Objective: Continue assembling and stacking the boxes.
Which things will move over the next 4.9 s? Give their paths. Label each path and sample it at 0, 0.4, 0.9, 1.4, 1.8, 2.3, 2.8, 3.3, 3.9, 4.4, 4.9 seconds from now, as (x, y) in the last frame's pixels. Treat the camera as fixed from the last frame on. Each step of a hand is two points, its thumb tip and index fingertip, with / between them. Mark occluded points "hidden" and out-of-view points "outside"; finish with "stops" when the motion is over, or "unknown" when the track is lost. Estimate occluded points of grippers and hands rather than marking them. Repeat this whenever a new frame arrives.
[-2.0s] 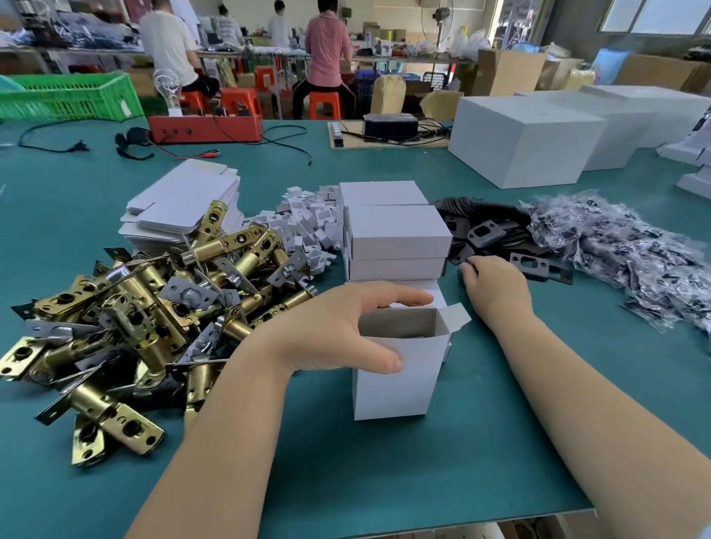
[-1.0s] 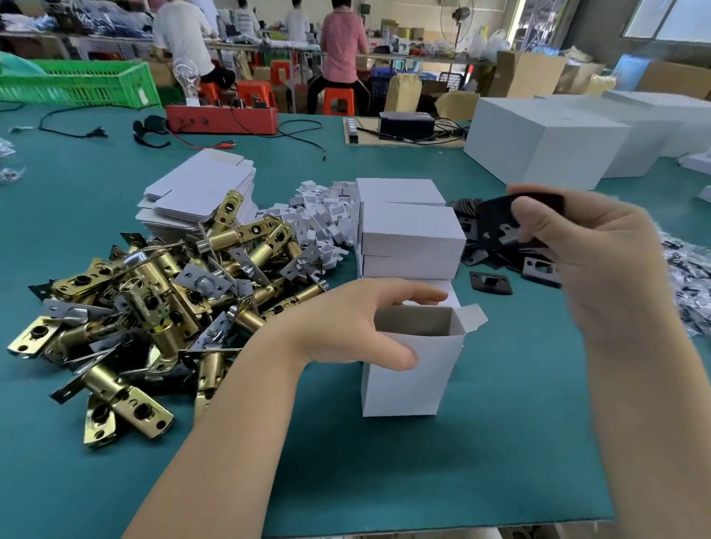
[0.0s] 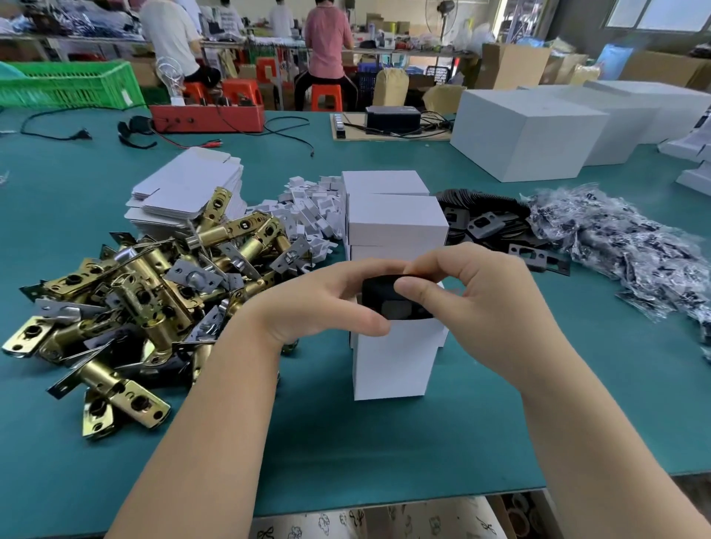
black metal strike plate: (397, 300) (396, 301) (397, 292) (402, 272) (388, 287) (402, 283) (440, 264) (443, 283) (421, 310) (419, 322) hidden
left hand: (392, 333)/(428, 275) (393, 340)/(432, 293) (397, 329)/(423, 279) (397, 326)/(421, 281) (398, 326)/(421, 283) (401, 298)/(427, 278) (405, 317)/(413, 318) (396, 338)/(406, 306) (404, 323)/(414, 297) (393, 311)/(408, 294) (399, 307)/(420, 297)
right hand: (395, 280)/(403, 290) (398, 279)/(403, 289) (402, 274)/(400, 277) (418, 259)/(419, 267) (404, 284)/(394, 274) (418, 270)/(403, 268) (457, 259)/(453, 257) (462, 281)/(453, 274) (443, 301)/(426, 296) (429, 302)/(410, 305) (557, 268)/(554, 249)

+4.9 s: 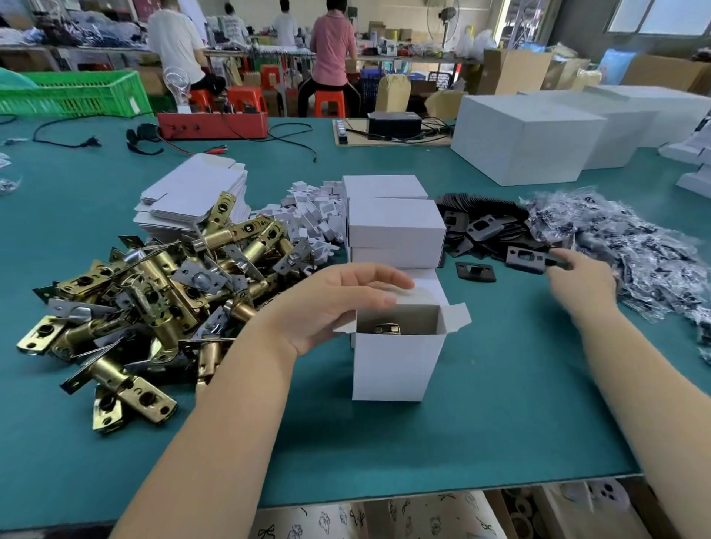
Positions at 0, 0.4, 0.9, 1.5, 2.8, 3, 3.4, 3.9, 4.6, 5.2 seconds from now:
small clear bag of screws: hidden hidden (570, 241) (405, 320) (414, 327) (413, 326) (406, 325) hidden hidden hidden
left hand: (394, 305)/(415, 294) (387, 302)/(417, 287) (383, 299)/(415, 286) (384, 299)/(409, 290) (358, 335)/(403, 290) (384, 312)/(411, 272) (378, 311)/(401, 243) (381, 329)/(409, 293) (384, 294)/(405, 284) (387, 341)/(406, 306)
right hand: (554, 268)/(550, 250) (556, 261)/(561, 258) (555, 234)/(565, 229) (414, 309)/(400, 315) (442, 332)/(450, 296) (436, 341)/(434, 309) (416, 315)/(423, 271) (442, 330)/(413, 328) (427, 299)/(411, 291) (413, 315)/(411, 302)

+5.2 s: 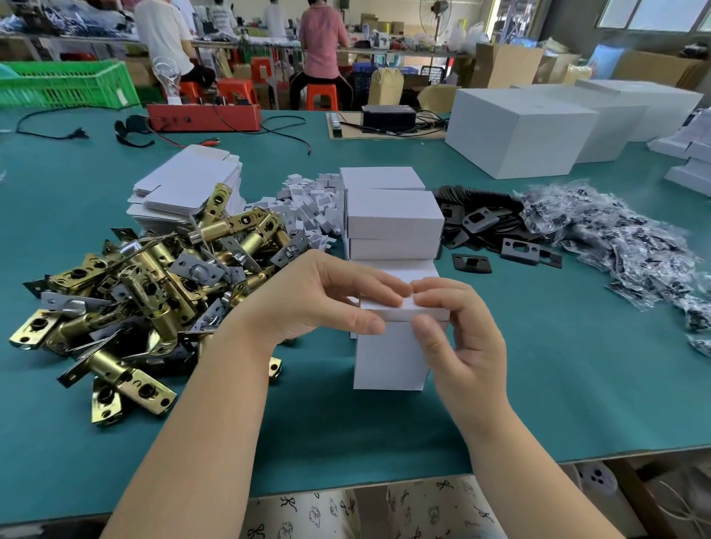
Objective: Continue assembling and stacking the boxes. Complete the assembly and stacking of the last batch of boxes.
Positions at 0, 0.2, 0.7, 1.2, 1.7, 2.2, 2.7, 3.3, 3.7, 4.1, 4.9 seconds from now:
small white cardboard box: (394, 341) (395, 343) (401, 346) (383, 277) (408, 274) (411, 277) (413, 278) (406, 269) stops
white folding carton: (187, 177) (187, 177) (187, 177) (187, 177) (187, 177) (187, 177) (187, 177) (187, 177) (190, 163) (230, 141) (423, 171)
left hand: (390, 331)/(408, 296) (382, 339)/(407, 300) (386, 334)/(403, 303) (333, 272)/(332, 249) (390, 314)/(363, 253) (379, 311)/(386, 270) (371, 305)/(386, 270) (244, 182)/(249, 180) (196, 207)/(195, 206) (200, 166)/(206, 163) (374, 252)/(366, 207)
right hand: (415, 304)/(413, 293) (403, 322)/(411, 306) (402, 317)/(416, 297) (385, 319)/(432, 259) (412, 305)/(449, 250) (434, 288)/(419, 262) (443, 280)/(419, 268) (449, 292)/(441, 284) (452, 296)/(435, 284) (451, 296)/(438, 278) (439, 241)/(468, 194)

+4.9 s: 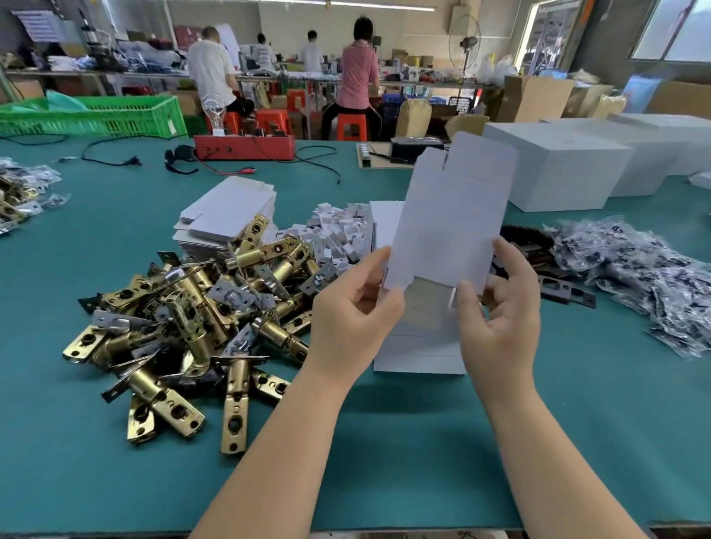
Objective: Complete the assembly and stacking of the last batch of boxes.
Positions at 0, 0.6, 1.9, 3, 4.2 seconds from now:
white folding carton: (450, 222) (439, 237) (425, 236) (409, 320) (434, 337)
left hand: (399, 289)/(392, 245) (422, 299)/(398, 226) (392, 272)/(396, 294) (366, 250)/(349, 313) (392, 269)/(393, 302)
right hand: (464, 280)/(494, 237) (461, 304)/(474, 266) (450, 308)/(453, 260) (441, 307)/(454, 346) (445, 320)/(441, 286)

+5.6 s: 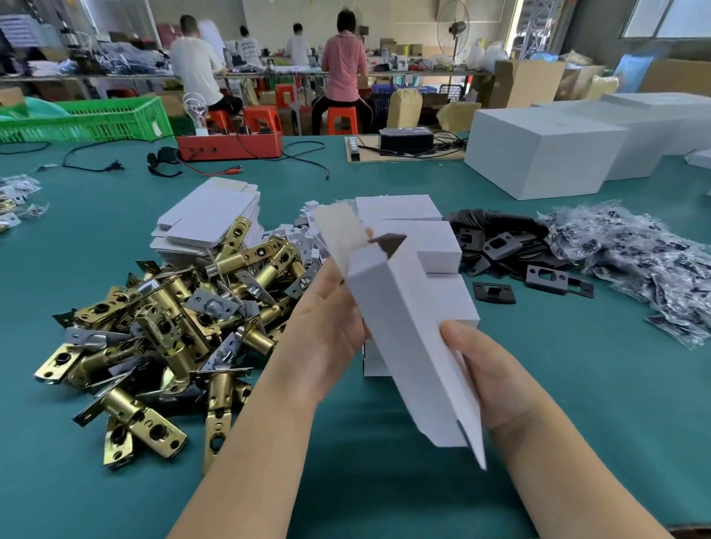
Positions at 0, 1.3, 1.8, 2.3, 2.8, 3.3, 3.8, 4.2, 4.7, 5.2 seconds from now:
white folding carton: (409, 333) (427, 389) (420, 396) (424, 306) (428, 274) (426, 278) (421, 280) (430, 283) (387, 298) (442, 311)
left hand: (374, 264)/(392, 243) (383, 295)/(406, 275) (397, 303)/(424, 288) (347, 272)/(355, 234) (330, 248)/(337, 215) (332, 258)/(347, 225) (326, 256)/(348, 230) (362, 258)/(343, 213) (317, 267)/(339, 265) (375, 279)/(381, 323)
right hand: (421, 331)/(375, 340) (437, 337)/(435, 314) (417, 337)/(431, 308) (464, 293)/(422, 298) (466, 294)/(440, 294) (456, 300)/(425, 303) (441, 306)/(420, 356) (437, 307)/(426, 371) (399, 334)/(440, 266) (465, 326)/(535, 274)

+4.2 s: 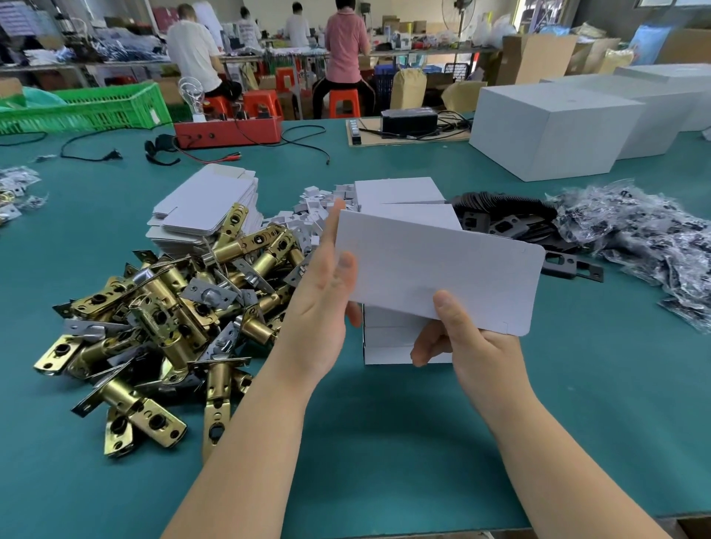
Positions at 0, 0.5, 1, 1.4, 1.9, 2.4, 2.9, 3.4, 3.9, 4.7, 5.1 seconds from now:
white folding carton: (431, 270) (386, 287) (443, 299) (380, 346) (398, 355) (395, 369) (395, 381) (400, 382) (401, 376) stops
left hand: (358, 245)/(339, 197) (314, 255)/(336, 253) (373, 267)/(380, 313) (358, 253)/(391, 276) (345, 297)/(371, 275) (347, 327)/(385, 299) (372, 346)/(386, 306) (376, 335)/(379, 333) (379, 321)/(382, 321) (286, 242)/(275, 235) (287, 222)/(276, 208)
right hand: (438, 295)/(427, 362) (398, 323)/(441, 251) (467, 316)/(543, 259) (384, 349)/(424, 287) (400, 362)/(463, 313) (415, 358)/(451, 337) (423, 363)/(426, 312) (408, 357)/(426, 354) (412, 364)/(391, 328) (418, 356)/(411, 338) (412, 355)/(410, 342)

